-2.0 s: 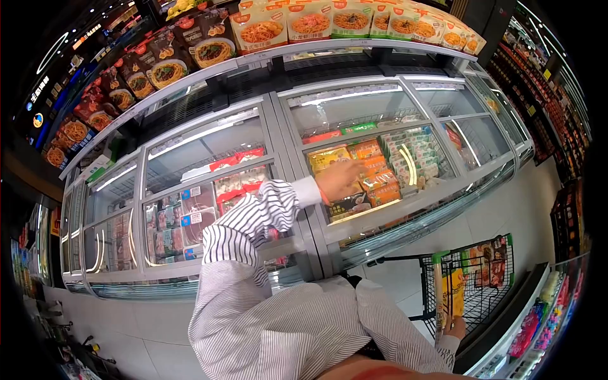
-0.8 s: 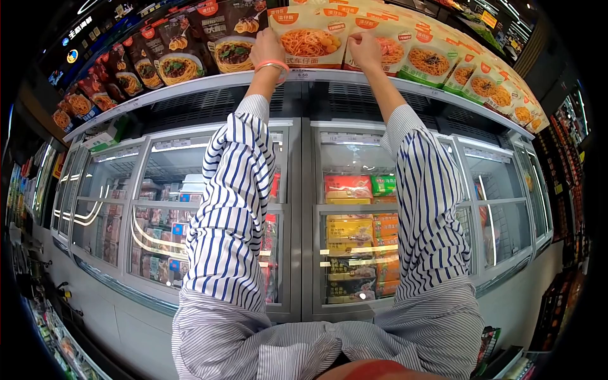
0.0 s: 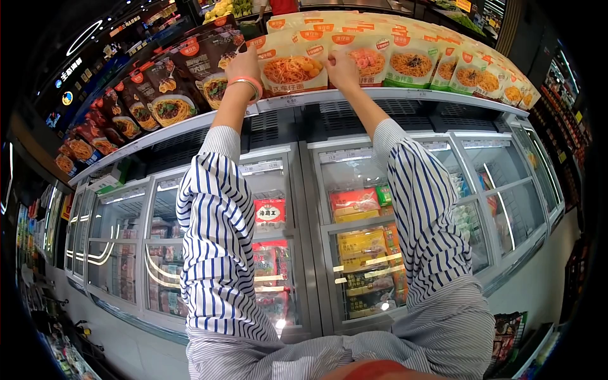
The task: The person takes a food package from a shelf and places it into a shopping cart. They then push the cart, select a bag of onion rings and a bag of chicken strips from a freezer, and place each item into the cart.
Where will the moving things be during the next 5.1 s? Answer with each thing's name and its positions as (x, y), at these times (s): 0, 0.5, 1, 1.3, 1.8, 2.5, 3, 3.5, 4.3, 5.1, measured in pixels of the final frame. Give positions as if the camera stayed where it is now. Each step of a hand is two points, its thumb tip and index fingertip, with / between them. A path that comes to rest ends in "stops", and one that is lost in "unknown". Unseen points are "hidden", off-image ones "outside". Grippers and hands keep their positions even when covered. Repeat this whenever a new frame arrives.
cream and orange noodle pouch: (292, 66) (313, 100) (413, 338) (444, 373) outside outside hidden hidden (516, 354) (480, 351)
left hand: (251, 60)/(251, 58) (252, 75)/(249, 66) (375, 298)/(378, 291) (424, 350)/(422, 353) outside outside unknown
right hand: (324, 60)/(329, 60) (362, 96)/(368, 92) (444, 346)/(451, 343) outside outside outside unknown

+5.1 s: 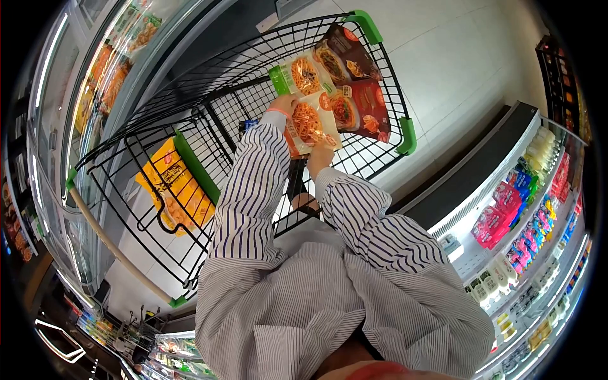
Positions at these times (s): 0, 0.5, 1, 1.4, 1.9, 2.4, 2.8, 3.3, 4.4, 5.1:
cream and orange noodle pouch: (310, 123) (312, 124) (306, 124) (305, 125) (304, 135) stops
black wire shopping cart with green corners: (247, 147) (247, 147) (247, 147) (247, 147) (247, 147) (247, 147) (247, 147) (228, 162) (253, 142) (269, 114)
blue noodle packet: (251, 126) (251, 126) (267, 139) (268, 139) (260, 155) stops
left hand: (296, 101)/(295, 101) (298, 102)/(297, 101) (259, 130)/(256, 121) (256, 122)/(254, 118) (288, 109)/(272, 92) (206, 328)/(185, 333) (171, 301)/(156, 298) (156, 296)/(150, 296) (136, 247)/(142, 243) (127, 212)/(126, 202)
right hand: (319, 143)/(319, 145) (321, 138)/(319, 141) (308, 139)/(312, 141) (306, 138)/(311, 141) (305, 125)/(302, 126) (299, 253)/(294, 244) (262, 292)/(259, 284) (159, 294)/(154, 281) (181, 288)/(173, 285) (161, 246)/(164, 252)

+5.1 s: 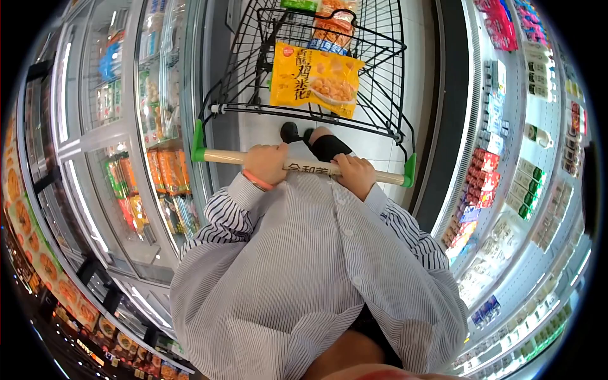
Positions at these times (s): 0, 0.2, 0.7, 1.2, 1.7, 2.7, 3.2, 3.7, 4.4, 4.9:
black wire shopping cart with green corners: (315, 62) (318, 50) outside outside outside hidden hidden hidden hidden hidden
left hand: (286, 166)/(281, 156) (281, 144)/(278, 130) (299, 26)/(296, 19) outside outside unknown
right hand: (336, 165)/(342, 165) (334, 144)/(342, 145) (359, 33)/(366, 32) outside outside unknown

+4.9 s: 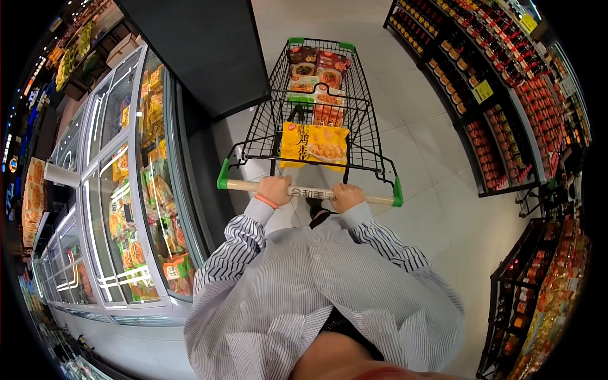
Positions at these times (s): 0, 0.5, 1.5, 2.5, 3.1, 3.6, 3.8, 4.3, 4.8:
black wire shopping cart with green corners: (315, 116) (297, 78) (302, 62) hidden hidden hidden hidden hidden (304, 70)
sliding glass freezer lid: (154, 100) (154, 100) (154, 100) (127, 108) (108, 110) (93, 123) (91, 119) stops
left hand: (290, 191)/(286, 186) (275, 113)/(270, 107) (195, 82)/(195, 71) (123, 86)/(129, 82) (103, 102)/(108, 97) (89, 119)/(96, 113) (88, 113)/(94, 108) (91, 113)/(91, 119) (85, 76)/(83, 70)
right hand: (335, 196)/(338, 193) (313, 112)/(316, 108) (249, 60)/(251, 48) (129, 83)/(132, 86) (108, 94)/(111, 94) (93, 111)/(98, 110) (93, 111)/(97, 111) (94, 113)/(94, 117) (85, 77)/(82, 71)

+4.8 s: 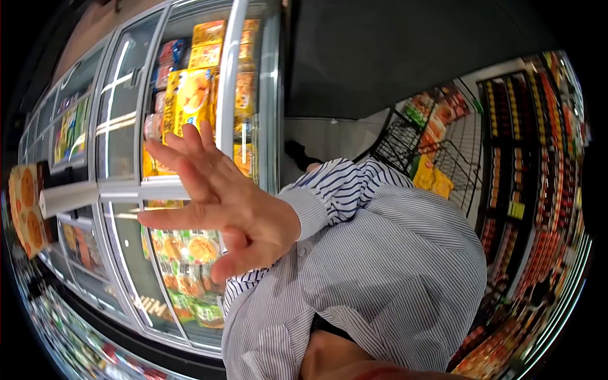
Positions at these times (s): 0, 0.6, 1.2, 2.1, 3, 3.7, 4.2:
yellow popcorn chicken bag: (432, 179) (432, 179) (430, 189) (474, 182) (164, 114) (182, 124) (198, 158)
left hand: (198, 253)/(140, 179) (464, 233)/(476, 224) (423, 172)/(416, 170) (458, 183)/(458, 179) (139, 170)/(139, 174) (180, 158)/(184, 157) (193, 182)/(196, 184)
right hand: (215, 275)/(150, 215) (456, 237)/(469, 215) (447, 197)/(445, 199) (509, 190)/(510, 186) (178, 47)/(180, 44) (169, 90)/(172, 86) (190, 141)/(192, 139)

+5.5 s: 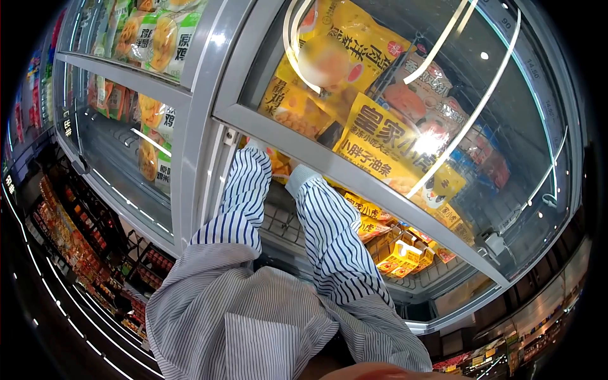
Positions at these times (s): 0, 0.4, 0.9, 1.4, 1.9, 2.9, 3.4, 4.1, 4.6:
yellow onion rings bag: (344, 55) (344, 55) (344, 55) (369, 65) (363, 66) (253, 269) outside outside outside
left hand: (250, 100)/(247, 97) (251, 107)/(249, 106) (270, 103)/(269, 101) (301, 89)/(306, 89) (293, 95)/(297, 92) (282, 201)/(298, 203) (215, 335)/(227, 327) (162, 309)/(186, 312) (197, 335)/(202, 335)
right hand: (299, 142)/(303, 139) (297, 142)/(299, 139) (297, 129)/(298, 125) (324, 108)/(320, 101) (309, 100)/(303, 95) (311, 196)/(316, 189) outside outside outside

